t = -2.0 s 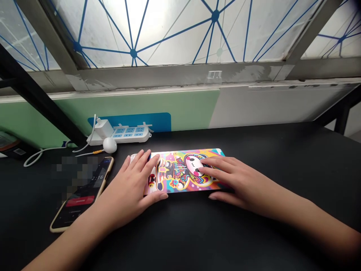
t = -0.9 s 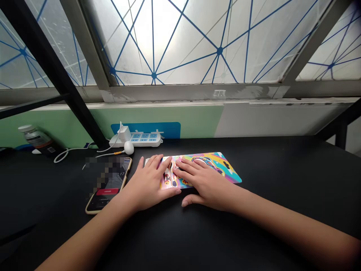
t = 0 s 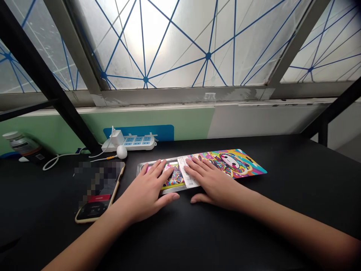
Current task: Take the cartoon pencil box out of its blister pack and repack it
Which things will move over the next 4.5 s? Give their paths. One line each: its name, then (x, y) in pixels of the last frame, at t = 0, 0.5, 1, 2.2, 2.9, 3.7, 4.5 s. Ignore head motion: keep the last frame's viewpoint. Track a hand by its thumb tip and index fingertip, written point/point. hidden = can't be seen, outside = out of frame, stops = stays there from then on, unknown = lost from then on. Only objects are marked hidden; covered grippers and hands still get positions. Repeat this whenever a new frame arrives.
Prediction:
colorful cartoon backing card: (221, 167) (222, 168) (255, 171) (188, 206) (194, 215) stops
green cartoon pencil box: (176, 175) (176, 174) (179, 173) hidden (181, 168) (181, 165) (180, 160)
left hand: (176, 194)/(174, 168) (179, 162)/(177, 159) (179, 165)/(177, 156) unknown
right hand: (191, 200)/(185, 168) (185, 186)/(181, 166) (234, 175)/(215, 166) (153, 235)/(153, 221) (183, 166)/(184, 170) (185, 175)/(185, 160) (189, 164)/(187, 154)

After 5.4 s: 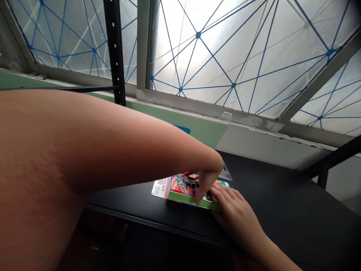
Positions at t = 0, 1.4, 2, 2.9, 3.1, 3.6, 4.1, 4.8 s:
green cartoon pencil box: (196, 191) (207, 188) (204, 180) (201, 185) (199, 184) (200, 180) (198, 181) (198, 177)
right hand: (214, 201)/(206, 189) (219, 170)/(224, 175) (229, 199)/(228, 171) (222, 182)/(219, 177) (202, 183)/(202, 174) (191, 177)/(200, 168) (222, 233)/(214, 204) (226, 184)/(226, 176)

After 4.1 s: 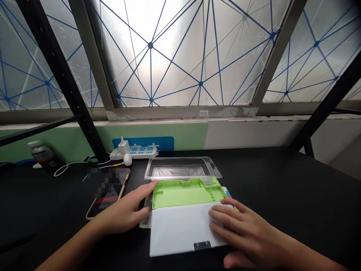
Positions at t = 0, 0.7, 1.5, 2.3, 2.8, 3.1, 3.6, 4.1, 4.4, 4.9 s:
colorful cartoon backing card: (194, 213) (194, 213) (194, 213) (194, 213) (194, 213) (194, 213) (192, 214) (200, 221) (211, 214) (227, 186)
clear plastic blister tray: (182, 168) (182, 168) (182, 168) (182, 168) (182, 168) (182, 168) (180, 167) (172, 169) (173, 171) (170, 180)
green cartoon pencil box: (189, 198) (189, 191) (184, 156) (181, 167) (181, 167) (181, 167) (178, 167) (170, 168) (171, 170) (167, 179)
left hand: (151, 207)/(158, 181) (158, 202)/(154, 173) (170, 165)/(162, 148) (176, 177)/(172, 164) (174, 176)/(170, 164) (174, 178)/(170, 164) (176, 176)/(174, 166) (171, 172)/(170, 163) (170, 168)/(171, 165) (176, 176)/(175, 171)
right hand: (224, 265)/(208, 226) (219, 192)/(217, 180) (205, 161)/(205, 150) (198, 193)/(191, 178) (207, 193)/(196, 192) (210, 190)/(199, 186) (196, 227)/(181, 198) (193, 201)/(201, 195) (206, 186)/(214, 184) (208, 173)/(208, 169)

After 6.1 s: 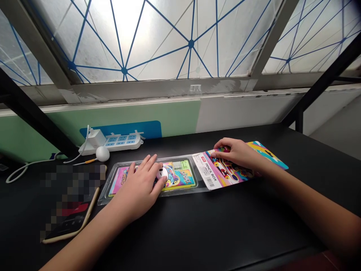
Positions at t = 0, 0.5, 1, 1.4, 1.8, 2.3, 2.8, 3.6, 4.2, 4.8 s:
colorful cartoon backing card: (240, 164) (222, 178) (220, 175) (186, 179) (189, 177) (189, 177) (189, 177) (189, 177) (184, 180) (173, 167)
clear plastic blister tray: (155, 178) (168, 182) (183, 181) hidden hidden hidden hidden hidden hidden hidden
green cartoon pencil box: (153, 178) (166, 183) (177, 182) hidden hidden hidden hidden hidden hidden hidden
left hand: (164, 177)/(162, 168) (170, 169)/(172, 162) (126, 148)/(144, 148) (127, 147)/(143, 148) (160, 168)/(164, 168) (168, 181)/(178, 175) (172, 175)/(175, 177) (167, 175)/(172, 174) (166, 176)/(163, 162) (164, 171)/(156, 155)
right hand: (210, 153)/(215, 152) (195, 161)/(201, 163) (198, 169)/(195, 154) (142, 177)/(143, 164) (185, 233)/(161, 188) (185, 223)/(165, 187) (183, 219)/(169, 199) (186, 215)/(171, 200) (192, 187)/(177, 168) (192, 162)/(186, 149)

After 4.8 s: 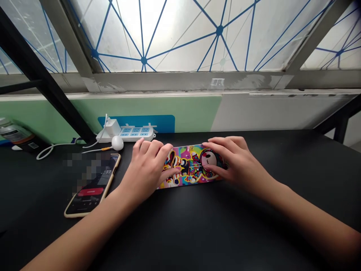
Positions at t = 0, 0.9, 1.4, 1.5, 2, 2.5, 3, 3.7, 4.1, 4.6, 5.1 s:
colorful cartoon backing card: (189, 165) (191, 175) (190, 165) (191, 161) (191, 170) (189, 174) (194, 174) (238, 170) (260, 198) (186, 216) (193, 201)
clear plastic blister tray: hidden (191, 174) (190, 167) (191, 165) (191, 179) hidden hidden (178, 173) (178, 161) (184, 160) (184, 160)
green cartoon pencil box: hidden (190, 173) (189, 167) (190, 166) (193, 181) hidden hidden (176, 173) (176, 161) (181, 159) (181, 159)
left hand: (178, 167)/(172, 150) (183, 189)/(179, 167) (173, 180)/(180, 154) (171, 180)/(184, 154) (176, 178)/(178, 171) (181, 204)/(178, 159) (173, 197)/(177, 158) (184, 183)/(177, 154) (177, 168)/(172, 149) (170, 156)/(176, 158) (180, 184)/(189, 176)
right hand: (209, 161)/(204, 147) (195, 204)/(186, 178) (201, 188)/(193, 161) (204, 179)/(201, 152) (207, 186)/(205, 175) (196, 205)/(184, 178) (207, 205)/(192, 178) (214, 189)/(199, 170) (247, 214)/(220, 199) (185, 215)/(172, 207) (201, 210)/(188, 216)

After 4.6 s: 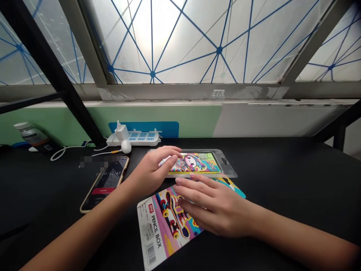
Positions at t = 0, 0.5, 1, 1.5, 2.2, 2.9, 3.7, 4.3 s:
colorful cartoon backing card: (191, 215) (198, 200) stops
green cartoon pencil box: (189, 163) (189, 163) (189, 163) (189, 163) (179, 160) (177, 161) (198, 218) (200, 215)
left hand: (177, 159)/(182, 161) (187, 182)/(195, 175) (188, 180)/(191, 176) (176, 171)/(178, 161) (170, 165)/(170, 156) (164, 159)/(162, 144) (166, 242)/(166, 205) (161, 236)/(148, 181)
right hand: (191, 210)/(179, 204) (205, 207)/(194, 212) (202, 208)/(193, 211) (193, 251)/(170, 207) (191, 165)/(188, 156) (192, 166)/(192, 152) (228, 235)/(215, 217) (203, 179)/(208, 179)

